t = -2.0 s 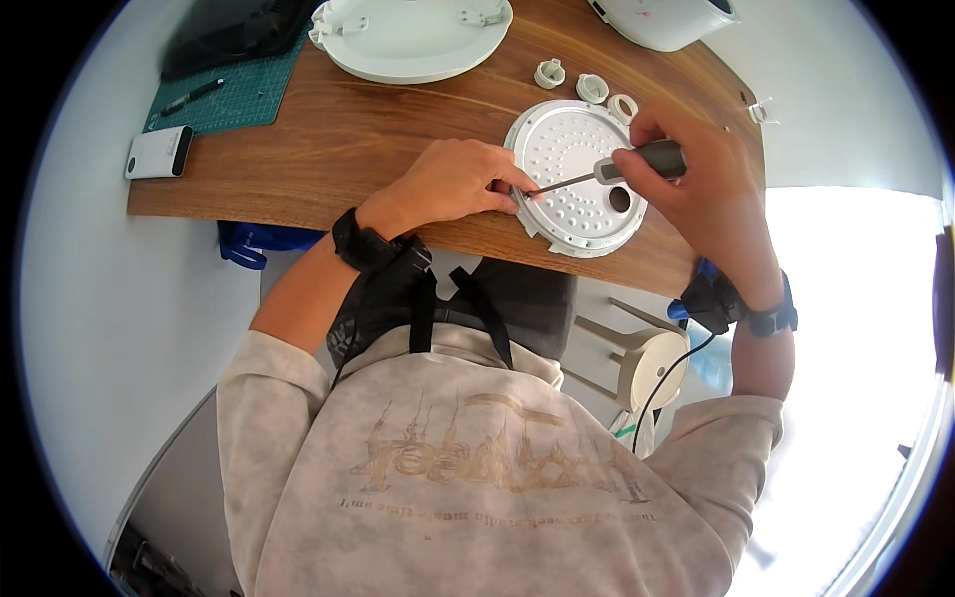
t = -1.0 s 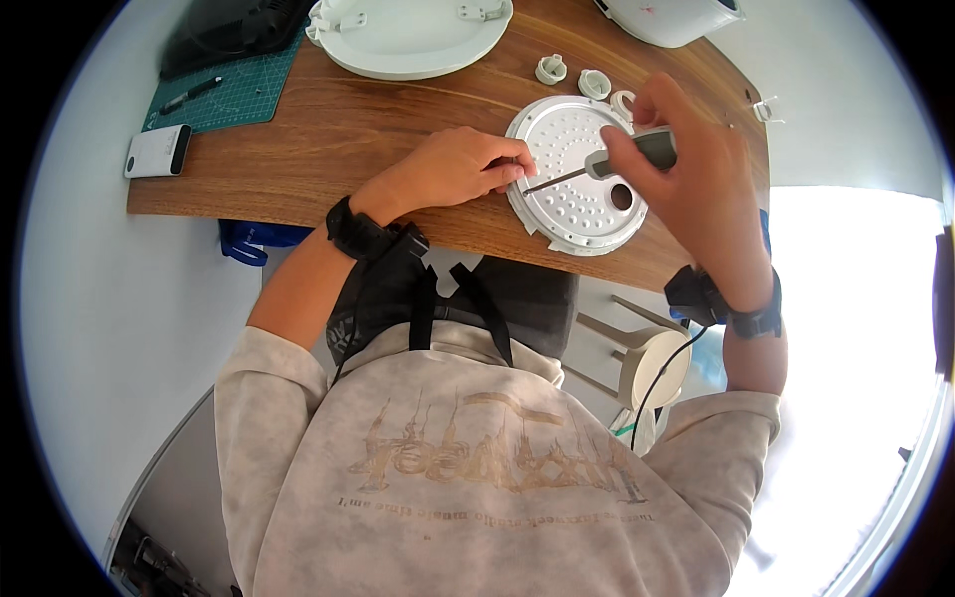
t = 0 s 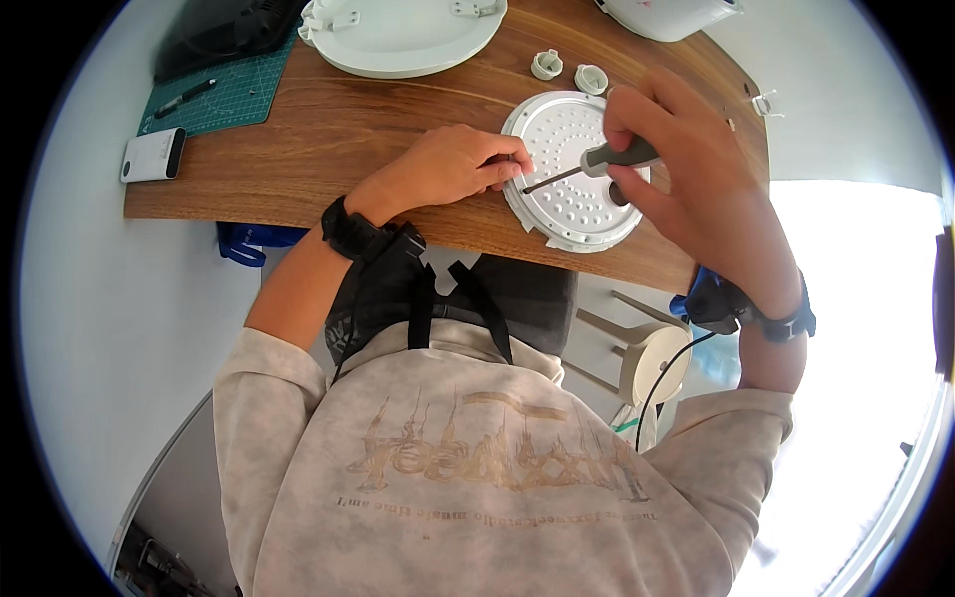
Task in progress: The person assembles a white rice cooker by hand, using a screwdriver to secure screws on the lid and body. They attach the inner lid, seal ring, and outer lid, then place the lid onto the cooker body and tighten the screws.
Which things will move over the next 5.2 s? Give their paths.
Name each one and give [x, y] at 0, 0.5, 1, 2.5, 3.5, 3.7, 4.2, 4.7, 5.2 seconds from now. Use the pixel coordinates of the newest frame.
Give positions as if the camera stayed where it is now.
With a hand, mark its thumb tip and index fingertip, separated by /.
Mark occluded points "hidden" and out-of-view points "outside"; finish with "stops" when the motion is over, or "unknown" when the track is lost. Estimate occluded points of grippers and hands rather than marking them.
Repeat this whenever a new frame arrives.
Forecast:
grey-handled screwdriver: [597, 161] [589, 163] [588, 123] [585, 223] [585, 190] [587, 187] [618, 214] [651, 225] [633, 229]
left hand: [518, 171]/[520, 170] [523, 171]/[521, 169] [517, 169]/[521, 170] [517, 175]/[521, 173] [517, 176]/[521, 177] [516, 176]/[521, 176] [508, 180]/[516, 179] [510, 190]/[519, 181] [517, 195]/[523, 190]
right hand: [617, 165]/[621, 137] [570, 152]/[604, 113] [574, 82]/[623, 96] [590, 242]/[619, 226] [586, 176]/[614, 154] [588, 187]/[607, 142] [662, 231]/[652, 193] [674, 245]/[679, 224] [654, 250]/[659, 227]

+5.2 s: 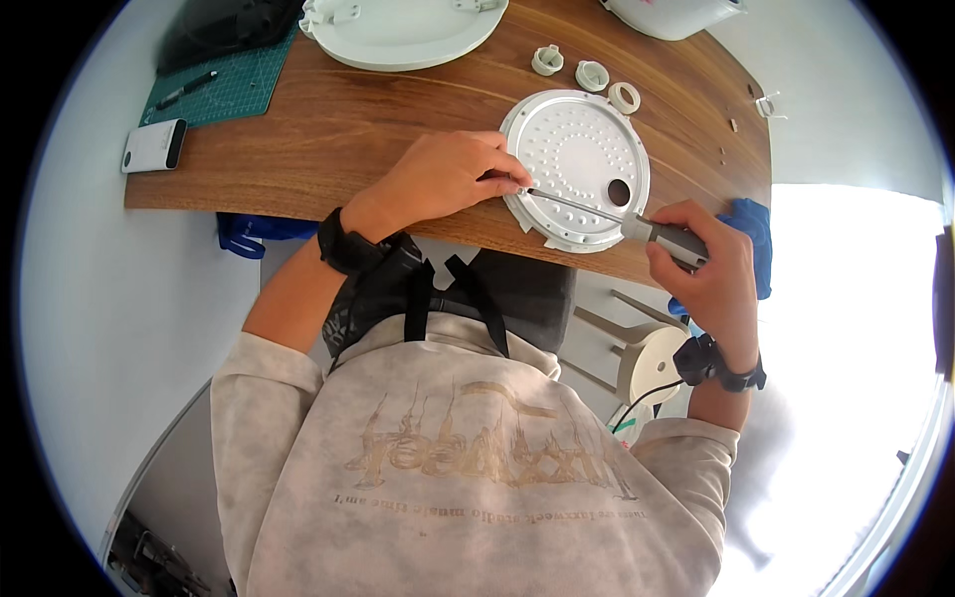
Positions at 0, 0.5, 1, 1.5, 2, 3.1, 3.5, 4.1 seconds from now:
grey-handled screwdriver: [633, 225] [629, 223] [624, 221] [619, 222] [572, 210] [580, 174] [594, 170] [573, 153]
right hand: [653, 247]/[660, 224] [651, 244]/[656, 219] [648, 245]/[647, 216] [644, 247]/[639, 216] [582, 217]/[602, 222] [589, 180]/[603, 127] [564, 144]/[599, 128] [569, 156]/[577, 104]

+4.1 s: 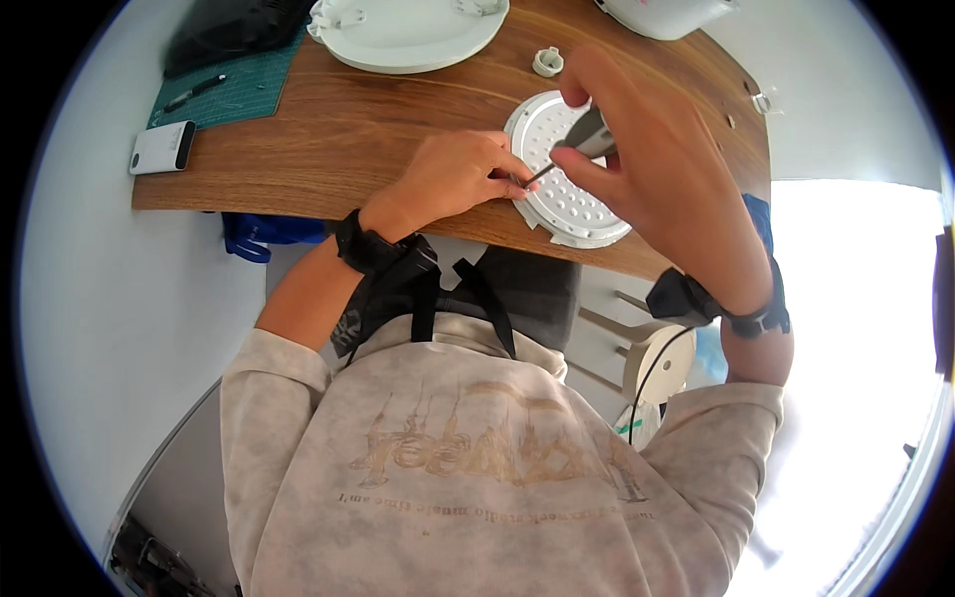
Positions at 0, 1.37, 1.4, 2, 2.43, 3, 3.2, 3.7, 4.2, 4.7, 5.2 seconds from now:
grey-handled screwdriver: [575, 145] [617, 186] [617, 186] [618, 190] [632, 190] [650, 204] [634, 201] [601, 172] [595, 172] [594, 172] [620, 179]
right hand: [570, 148]/[576, 98] [637, 197]/[662, 177] [636, 198]/[662, 178] [639, 199]/[665, 181] [657, 199]/[684, 180] [680, 210]/[694, 210] [662, 207]/[673, 210] [628, 185]/[637, 192] [620, 186]/[629, 192] [618, 184]/[626, 191] [651, 194]/[657, 186]

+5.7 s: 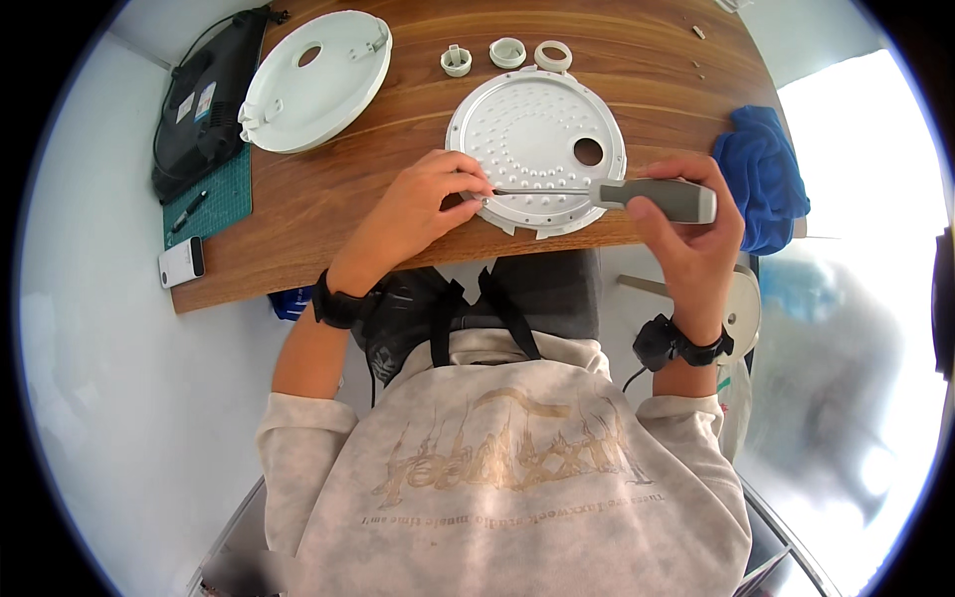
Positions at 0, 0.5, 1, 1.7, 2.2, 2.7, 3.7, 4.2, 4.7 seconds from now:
grey-handled screwdriver: [606, 193] [586, 192] [569, 175] [524, 151] [517, 147] [486, 157] [509, 154] [520, 157] [580, 152]
left hand: [476, 208]/[484, 194] [482, 208]/[496, 194] [481, 207]/[493, 194] [485, 206]/[490, 194] [485, 207]/[490, 195] [486, 209]/[491, 191] [488, 204]/[490, 190] [487, 203]/[489, 193] [490, 202]/[493, 173]
right hand: [625, 202]/[650, 171] [602, 199]/[622, 170] [586, 173]/[612, 138] [506, 145]/[522, 96] [485, 152]/[507, 97] [463, 183]/[470, 124] [494, 174]/[479, 107] [531, 171]/[499, 121] [606, 153]/[620, 107]

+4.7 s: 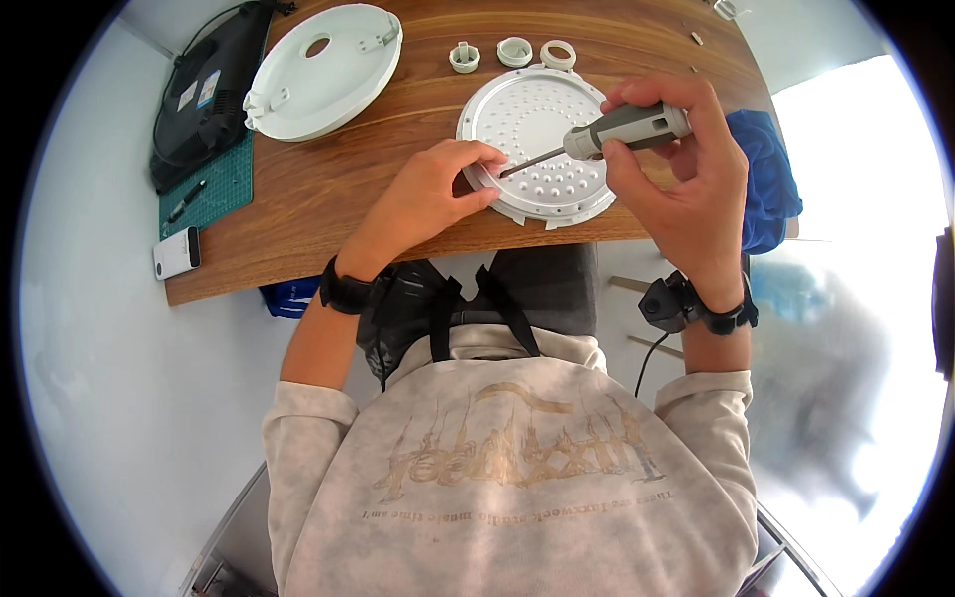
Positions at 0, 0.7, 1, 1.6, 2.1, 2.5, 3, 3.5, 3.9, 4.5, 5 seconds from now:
grey-handled screwdriver: [588, 143] [595, 145] [619, 154] [636, 165] [689, 168] [706, 162] [676, 154] [662, 152] stops
dimpled metal inner lid plate: [540, 145] [539, 144] [539, 144] [539, 144] [539, 144] [544, 145] [546, 145] [552, 100] [442, 114] [358, 228] [345, 216]
left hand: [493, 195]/[496, 167] [362, 179]/[359, 178] [238, 190]/[235, 187] [227, 189]/[223, 168] [261, 172]/[263, 161] [501, 201]/[507, 184] [512, 218]/[518, 206] [478, 144]/[492, 123] [321, 149]/[333, 132] [280, 249]/[290, 234] [277, 231]/[271, 213]
right hand: [612, 145]/[627, 102] [631, 154]/[660, 106] [651, 158]/[679, 119] [671, 170]/[697, 135] [740, 175]/[754, 161] [740, 191]/[738, 209] [685, 177]/[706, 208] [672, 174]/[694, 203] [671, 175]/[692, 200] [665, 182]/[679, 180] [667, 184]/[681, 178]

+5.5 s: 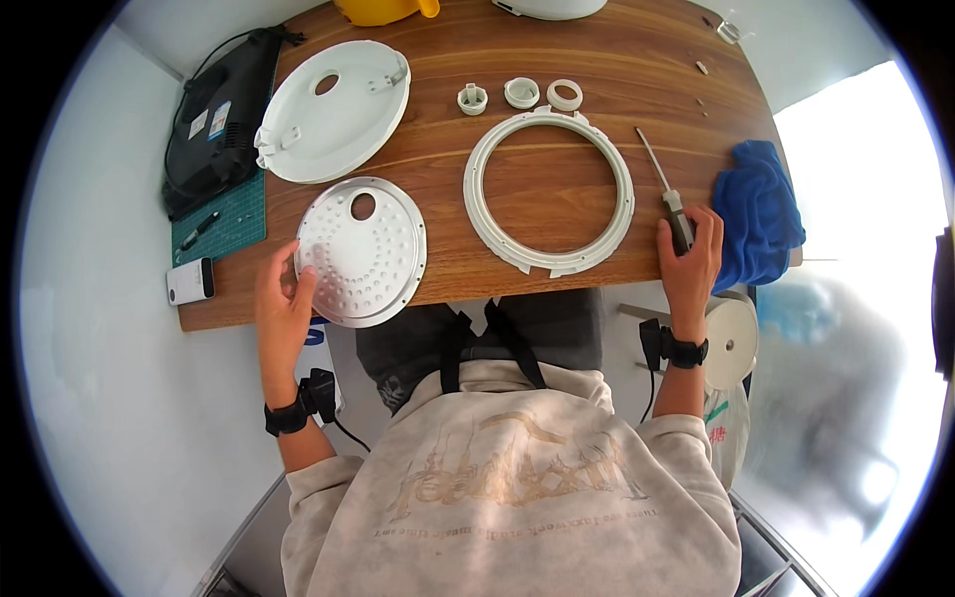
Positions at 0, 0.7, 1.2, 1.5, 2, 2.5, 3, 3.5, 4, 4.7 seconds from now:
translucent silicone seal ring: [548, 191] [548, 191] [549, 188] [547, 188] [547, 189] [548, 182] [581, 139] [610, 197] [510, 304] [368, 255]
left hand: [307, 269]/[296, 245] [487, 235]/[508, 214] [492, 243]/[502, 233] [514, 270]/[524, 251] [515, 271]/[514, 258] [514, 273]/[513, 257] [514, 273]/[515, 250] [511, 265]/[519, 239] [444, 253]/[440, 206] [302, 251]/[297, 254]
right hand: [667, 224]/[688, 211] [598, 236]/[597, 227] [585, 249]/[585, 249] [583, 249]/[581, 250] [569, 249]/[557, 253] [572, 216]/[570, 211] [656, 128]/[654, 129] [706, 170]/[699, 164] [519, 372]/[565, 350] [415, 230]/[402, 216]

